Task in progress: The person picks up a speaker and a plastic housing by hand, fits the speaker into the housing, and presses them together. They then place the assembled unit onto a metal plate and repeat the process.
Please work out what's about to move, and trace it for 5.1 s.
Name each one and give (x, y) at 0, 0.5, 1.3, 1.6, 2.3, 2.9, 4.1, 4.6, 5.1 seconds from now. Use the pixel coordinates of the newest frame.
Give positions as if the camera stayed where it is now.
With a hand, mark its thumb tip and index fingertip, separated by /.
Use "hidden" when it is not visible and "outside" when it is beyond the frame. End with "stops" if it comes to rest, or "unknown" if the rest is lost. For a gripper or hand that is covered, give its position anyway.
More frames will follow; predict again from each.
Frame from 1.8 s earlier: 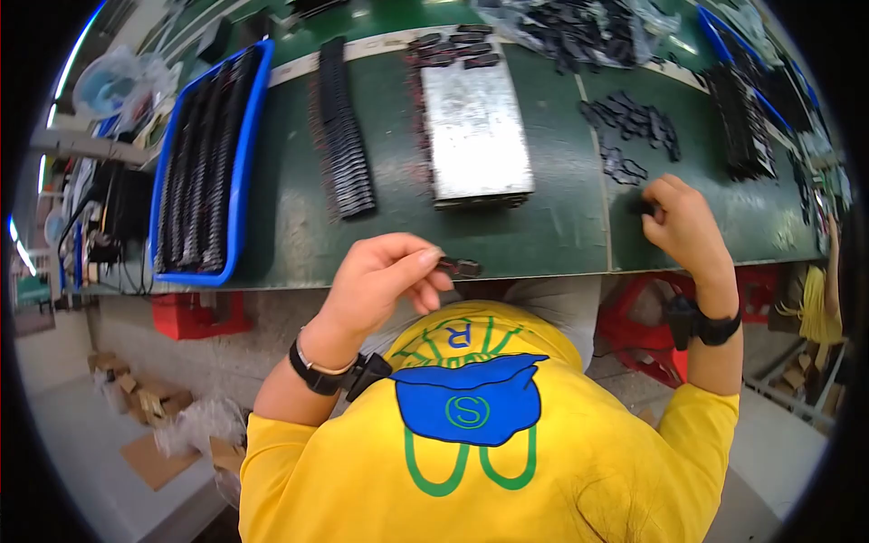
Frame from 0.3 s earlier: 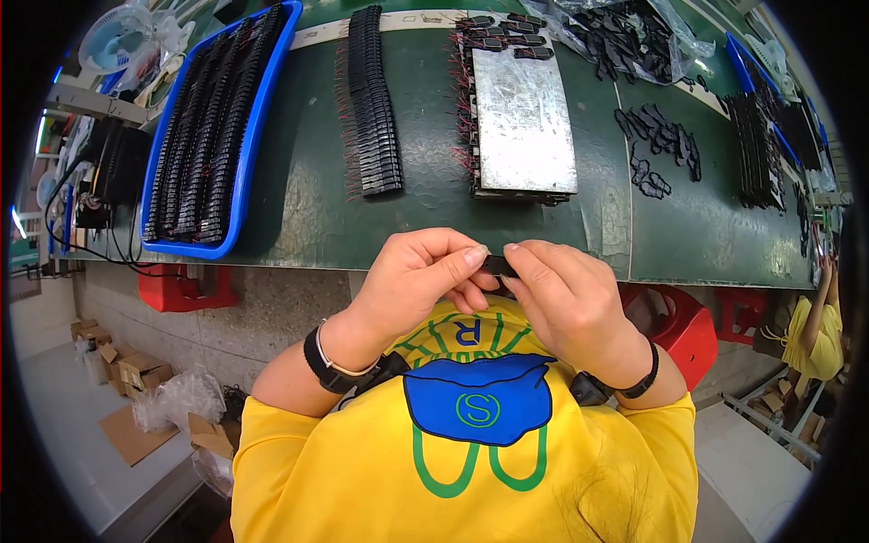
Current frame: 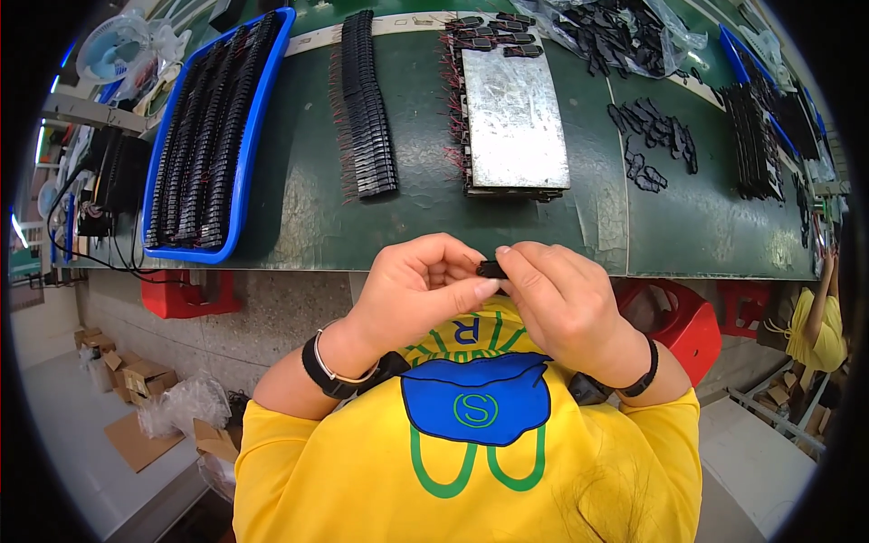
small black speaker with red wires: (490, 270) (485, 281) (480, 285) (477, 286) (479, 290) (479, 287) (378, 198) stops
black plastic housing piece: (496, 267) (491, 279) (485, 282) (482, 283) (483, 287) (483, 286) (383, 196) stops
small black speaker with red wires: (524, 50) (524, 50) (524, 50) (524, 50) (524, 50) (524, 50) (524, 50) (541, 57) (483, 246)
left hand: (477, 274)/(482, 268) (466, 292)/(465, 277) (465, 292)/(467, 279) (453, 291)/(462, 277) (469, 301)/(467, 282) (464, 296)/(465, 280) (372, 208)/(360, 198) (360, 231)/(347, 206) (459, 242)/(467, 232)
right hand: (520, 285)/(509, 254) (497, 299)/(494, 265) (496, 293)/(497, 280) (493, 291)/(492, 277) (490, 299)/(490, 275) (485, 296)/(500, 284) (587, 139)/(601, 135) (537, 68)/(539, 48) (498, 260)/(507, 236)

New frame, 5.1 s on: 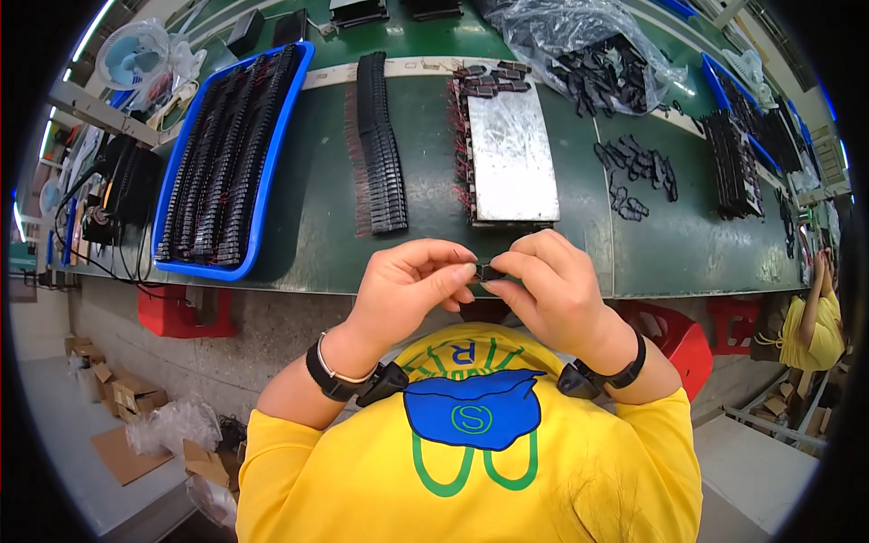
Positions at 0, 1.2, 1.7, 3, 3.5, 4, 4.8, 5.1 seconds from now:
small black speaker with red wires: (485, 271) (475, 292) (476, 299) (459, 310) (459, 312) (484, 295) (488, 299) (489, 302)
black plastic housing piece: (629, 213) (629, 213) (629, 213) (633, 234) (632, 237) (622, 260) (536, 289) (497, 301)
left hand: (463, 269)/(469, 261) (451, 286)/(462, 279) (458, 287)/(466, 294) (433, 293)/(440, 294) (436, 294)/(445, 296) (452, 281)/(462, 284) (469, 285)/(482, 290) (469, 291)/(481, 295)
right hand: (497, 285)/(505, 263) (492, 306)/(493, 295) (488, 312)/(492, 301) (635, 246)/(637, 231) (629, 249)/(634, 228) (617, 274)/(626, 251) unknown

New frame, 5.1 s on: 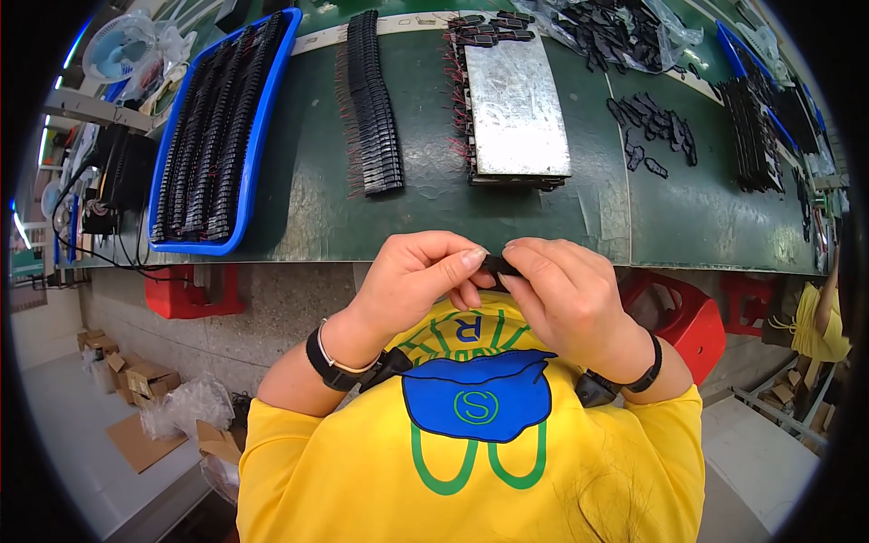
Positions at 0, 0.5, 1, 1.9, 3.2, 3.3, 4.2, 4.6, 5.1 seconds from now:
small black speaker with red wires: (494, 266) (486, 273) (488, 284) (481, 289) (389, 197) stops
black plastic housing piece: (502, 265) (495, 271) (496, 282) (486, 288) (392, 195) stops
small black speaker with red wires: (481, 41) (481, 41) (481, 41) (481, 41) (476, 40) (480, 51) (460, 251) (463, 253) (468, 256)
left hand: (472, 254)/(486, 258) (470, 283)/(473, 270) (477, 287)/(479, 274) (459, 299)/(466, 278) (367, 207)/(355, 193) (365, 207)/(355, 195) (442, 243)/(449, 229) (445, 256)/(450, 240) (445, 252)/(451, 239)
right hand: (519, 278)/(517, 254) (509, 277)/(509, 255) (503, 292)/(506, 273) (483, 302)/(500, 280) (496, 54)/(495, 40) (501, 64)/(500, 50) (475, 262)/(470, 239) (482, 268)/(478, 246) (488, 268)/(487, 254)

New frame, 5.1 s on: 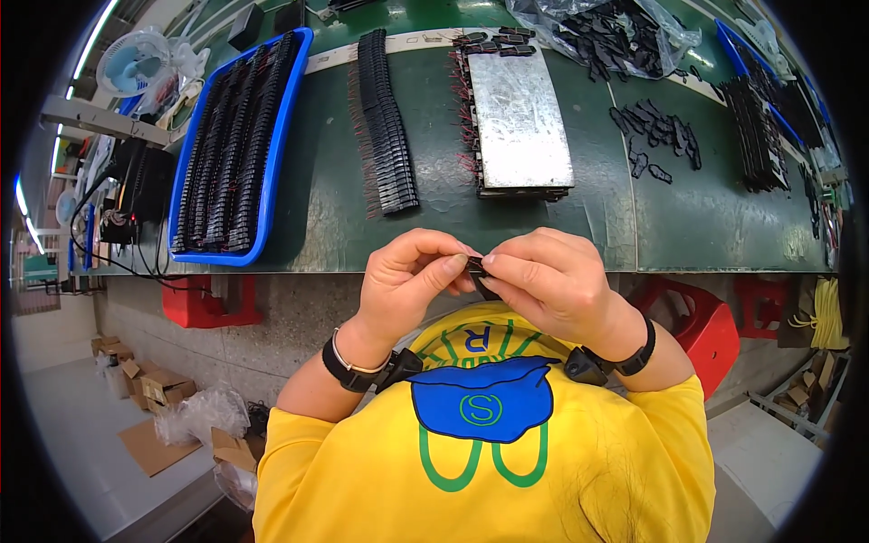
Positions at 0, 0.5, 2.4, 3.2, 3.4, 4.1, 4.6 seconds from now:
small black speaker with red wires: (477, 266) (490, 259) hidden (492, 250) (490, 250) (501, 267) (500, 264)
black plastic housing piece: hidden hidden (622, 167) (630, 234) (630, 235) (532, 255) (561, 218)
left hand: (455, 263)/(461, 251) (468, 251)/(480, 247) unknown
right hand: (497, 277)/(495, 263) (507, 271)/(505, 264) (618, 188)/(618, 169) (639, 248)/(640, 229) (638, 248)/(636, 231) (541, 278)/(543, 250) (553, 257)/(558, 233)

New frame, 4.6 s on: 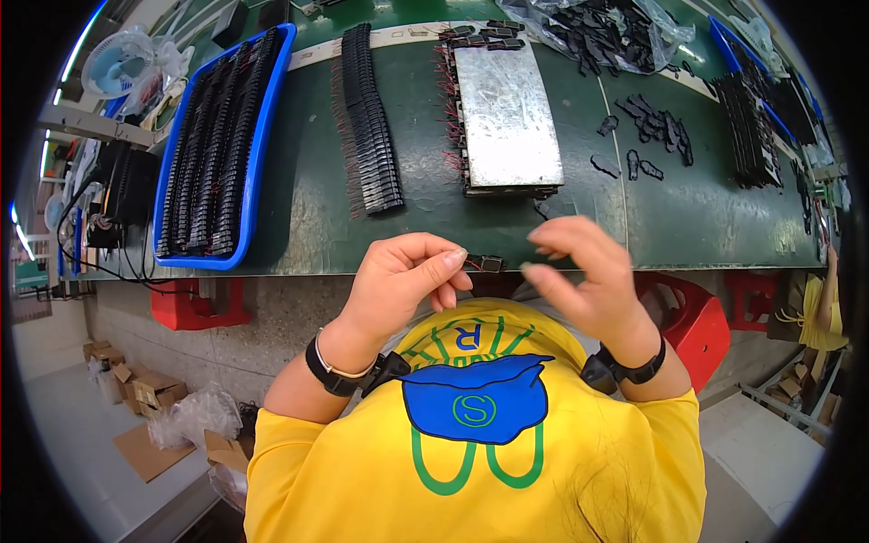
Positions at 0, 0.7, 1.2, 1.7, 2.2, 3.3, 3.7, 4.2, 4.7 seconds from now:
small black speaker with red wires: (487, 263) (493, 275) (487, 273) (490, 271) (493, 277) (488, 287) (473, 292) (464, 290) (477, 282)
black plastic housing piece: (606, 166) (606, 166) (606, 166) (606, 166) (606, 166) (606, 166) (604, 163) (611, 182) (615, 196)
left hand: (453, 254)/(463, 256) (472, 275)/(474, 268) (477, 286)/(476, 282) (467, 263)/(472, 258) (471, 265)/(479, 259) (444, 271)/(454, 274) (435, 271)/(443, 277) (426, 272)/(435, 278) (438, 264)/(447, 270)
right hand: (541, 255)/(547, 231) (507, 283)/(503, 262) (507, 278)/(496, 266) (518, 279)/(503, 266) (514, 281)/(503, 270) (524, 289)/(517, 256) (616, 171)/(615, 155) (623, 191)/(621, 176) (621, 206)/(621, 188)

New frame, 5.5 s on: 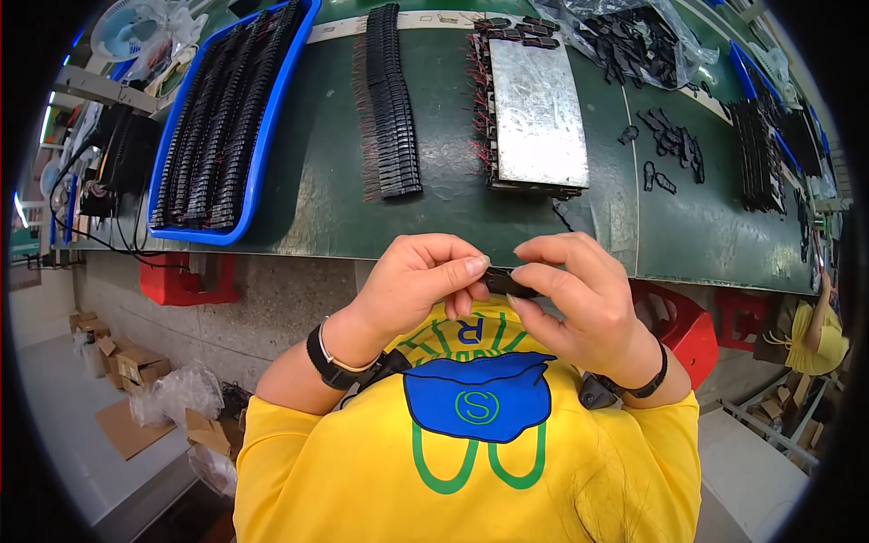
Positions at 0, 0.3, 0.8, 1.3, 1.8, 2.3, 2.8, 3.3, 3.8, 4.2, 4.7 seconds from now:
small black speaker with red wires: (500, 281) (499, 280) (498, 279) (488, 273) (492, 285) (492, 275) (497, 272) (500, 298) (495, 383) (473, 373) (458, 313)
black plastic housing piece: (515, 282) (509, 279) (505, 278) (498, 271) (506, 283) (505, 275) (509, 273) (508, 307) (496, 406) (473, 395) (457, 320)
left hand: (474, 259)/(484, 268) (476, 260)/(486, 269) (477, 264)/(486, 270) (469, 285)/(467, 268) (478, 292)/(475, 275) (474, 282)/(469, 270) (476, 286)/(471, 250) (484, 307)/(483, 292) (476, 391)/(478, 378) (445, 399)/(448, 380) (433, 315)/(439, 301)
right hand: (526, 295)/(528, 274) (523, 292)/(523, 272) (517, 289)/(520, 268) (509, 295)/(508, 257) (505, 296)/(509, 269) (500, 291)/(505, 257) (510, 284)/(513, 269) (506, 307)/(506, 285) (507, 380)/(495, 368) (482, 386)/(475, 369) (458, 331)/(467, 302)

